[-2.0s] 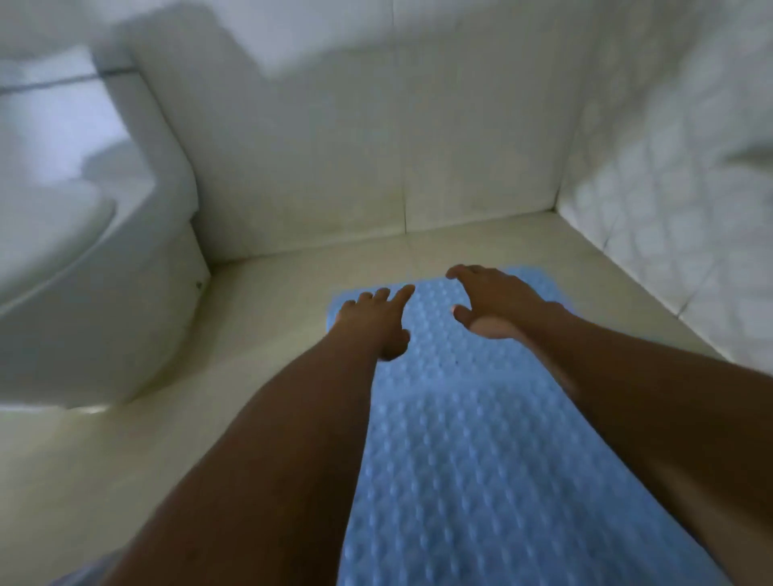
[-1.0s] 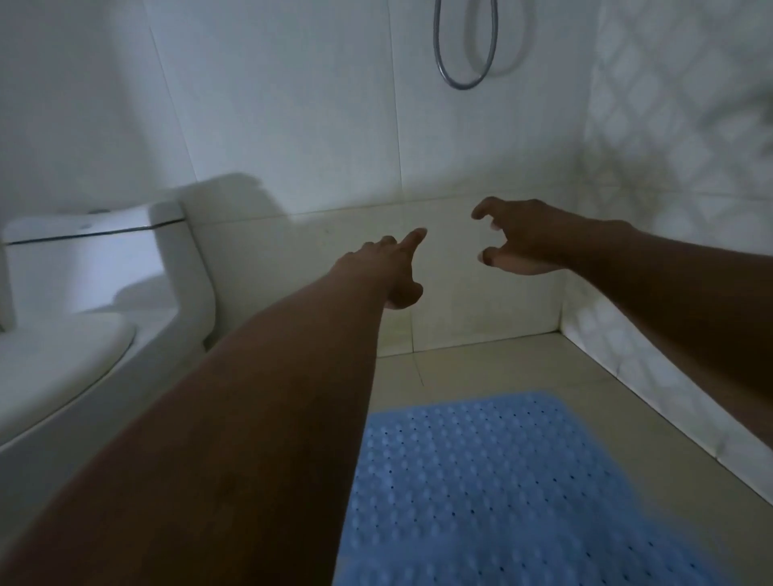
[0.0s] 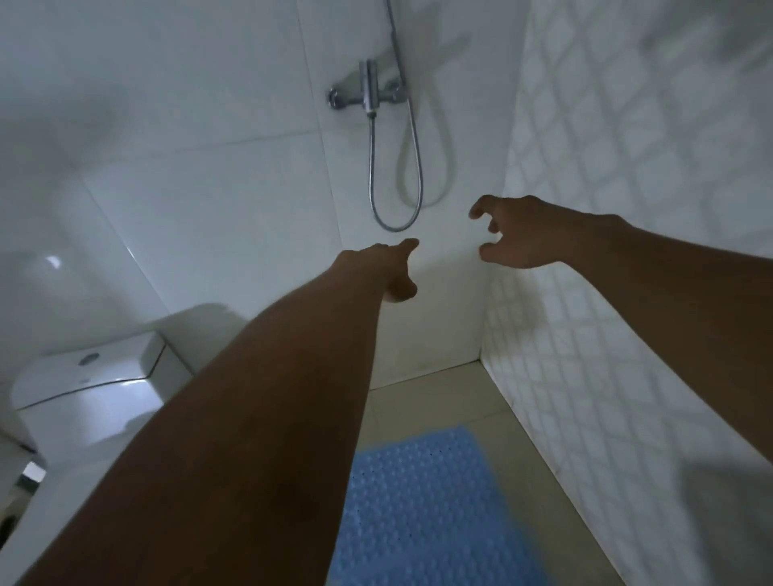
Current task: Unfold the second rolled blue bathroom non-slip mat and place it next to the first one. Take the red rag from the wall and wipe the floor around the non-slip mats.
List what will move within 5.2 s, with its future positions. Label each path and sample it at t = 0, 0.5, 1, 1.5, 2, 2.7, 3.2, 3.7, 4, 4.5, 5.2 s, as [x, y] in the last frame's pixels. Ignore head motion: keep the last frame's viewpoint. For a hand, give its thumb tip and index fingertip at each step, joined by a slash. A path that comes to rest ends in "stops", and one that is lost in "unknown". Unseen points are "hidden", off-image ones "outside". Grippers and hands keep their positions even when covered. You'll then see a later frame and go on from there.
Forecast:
red rag with black trim: hidden hidden hidden hidden hidden hidden hidden hidden [637, 203] [472, 178] [214, 294]
left hand: [409, 284]/[415, 232] [491, 168]/[515, 116] outside unknown
right hand: [477, 250]/[472, 213] [581, 124]/[588, 90] unknown

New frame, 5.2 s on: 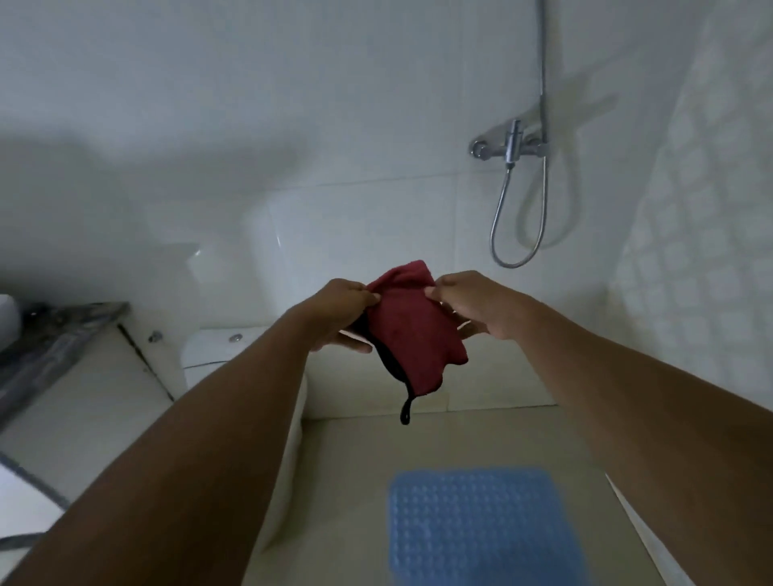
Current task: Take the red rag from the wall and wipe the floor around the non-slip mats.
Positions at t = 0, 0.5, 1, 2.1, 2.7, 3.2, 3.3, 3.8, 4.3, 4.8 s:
red rag with black trim: [414, 326] [358, 477] outside outside outside [377, 547] [376, 536] [377, 504] [377, 498] [375, 496]
left hand: [375, 298]/[381, 306] [324, 469]/[330, 477] outside outside outside/[382, 583] [387, 545]/[379, 528] [387, 534]/[378, 517] [388, 503]/[379, 488] stops
right hand: [427, 291]/[425, 306] [354, 454]/[357, 454] outside outside [402, 570]/[405, 549] [407, 516]/[410, 499] stops

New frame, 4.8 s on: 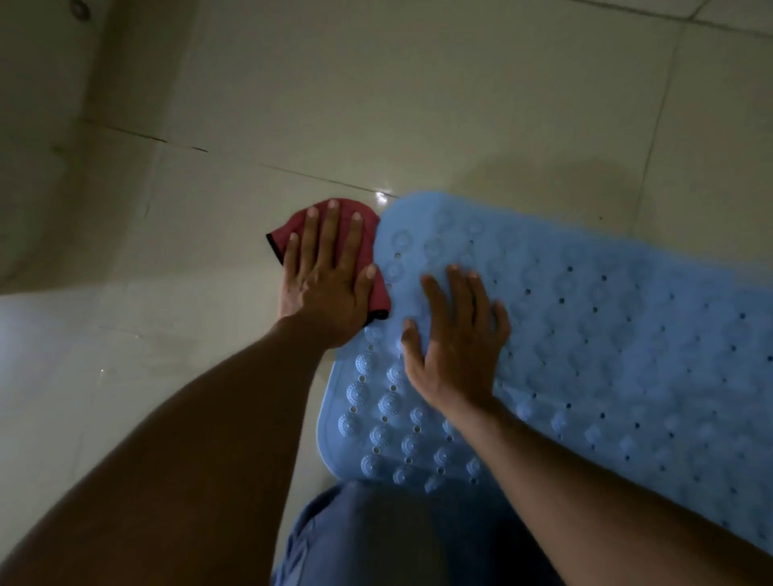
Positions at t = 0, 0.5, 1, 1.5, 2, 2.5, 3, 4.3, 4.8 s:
red rag with black trim: [331, 248] [391, 182] [464, 165] [451, 174] [515, 180] [607, 199] outside outside outside
left hand: [368, 268]/[351, 219] [419, 200]/[418, 156] [481, 189]/[493, 154] [458, 312]/[424, 263] [457, 313]/[425, 261] [542, 328]/[517, 274] [695, 361]/[700, 302] outside outside
right hand: [416, 316]/[437, 272] [495, 302]/[522, 255] [495, 299]/[523, 252] [500, 283]/[521, 238] [491, 201]/[503, 166] [575, 232]/[561, 199] [769, 280]/[748, 245] outside outside

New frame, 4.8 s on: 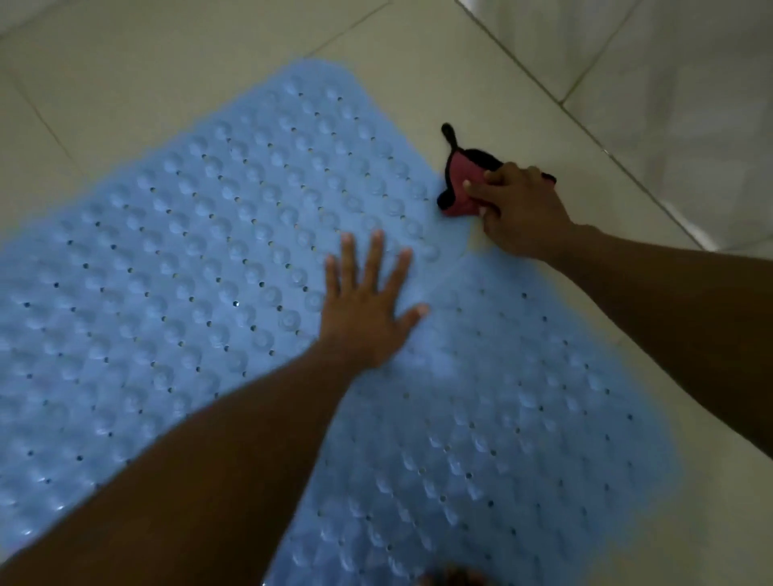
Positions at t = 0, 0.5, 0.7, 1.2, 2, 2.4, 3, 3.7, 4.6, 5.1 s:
red rag with black trim: [486, 184] [564, 262] [605, 298] [693, 436] [683, 510] outside outside outside outside outside
left hand: [425, 306]/[401, 249] [498, 371]/[474, 302] [500, 373]/[475, 302] [519, 432]/[502, 360] [523, 503]/[511, 409] [528, 510]/[515, 413] outside/[418, 567] outside outside outside
right hand: [484, 205]/[471, 189] [557, 285]/[538, 258] [599, 323]/[580, 290] [675, 451]/[678, 416] [646, 497]/[680, 466] [588, 579]/[637, 558] outside outside outside outside

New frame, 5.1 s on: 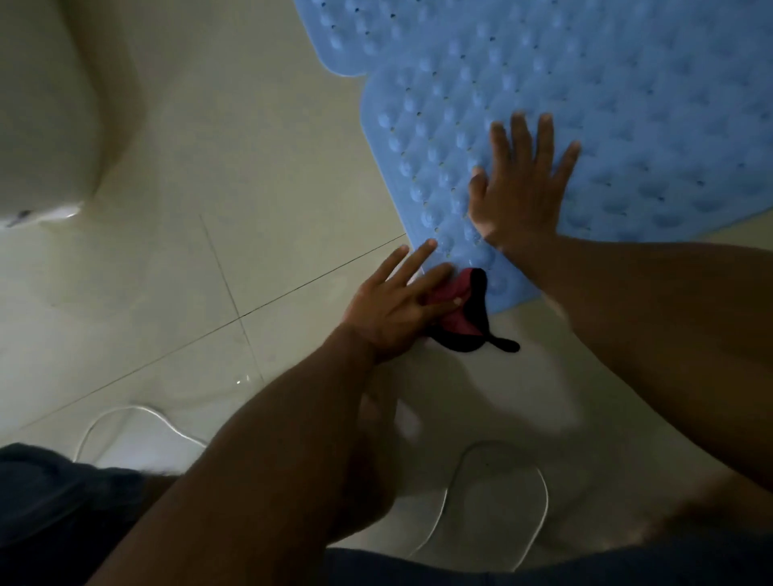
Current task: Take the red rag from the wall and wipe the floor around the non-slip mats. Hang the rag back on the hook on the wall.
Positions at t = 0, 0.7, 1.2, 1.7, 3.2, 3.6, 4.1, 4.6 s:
red rag with black trim: [449, 309] [372, 219] outside hidden hidden hidden hidden hidden
left hand: [431, 302]/[454, 293] [372, 208]/[374, 200] outside unknown
right hand: [482, 172]/[504, 128] [477, 164]/[489, 138] outside unknown

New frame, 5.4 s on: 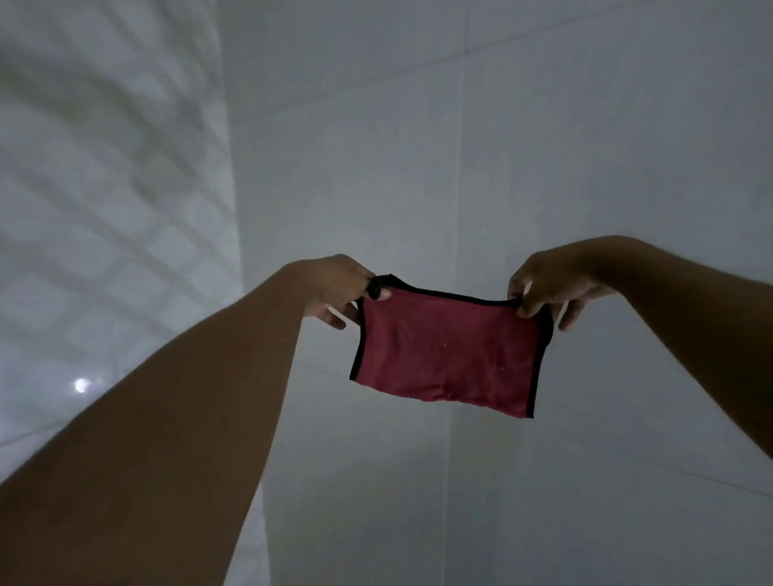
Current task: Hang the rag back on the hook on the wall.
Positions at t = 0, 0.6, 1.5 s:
red rag with black trim: [452, 349] outside outside
left hand: [393, 298]/[390, 300] [696, 217]/[746, 195] [767, 298]/[771, 279]
right hand: [528, 316]/[516, 313] outside outside

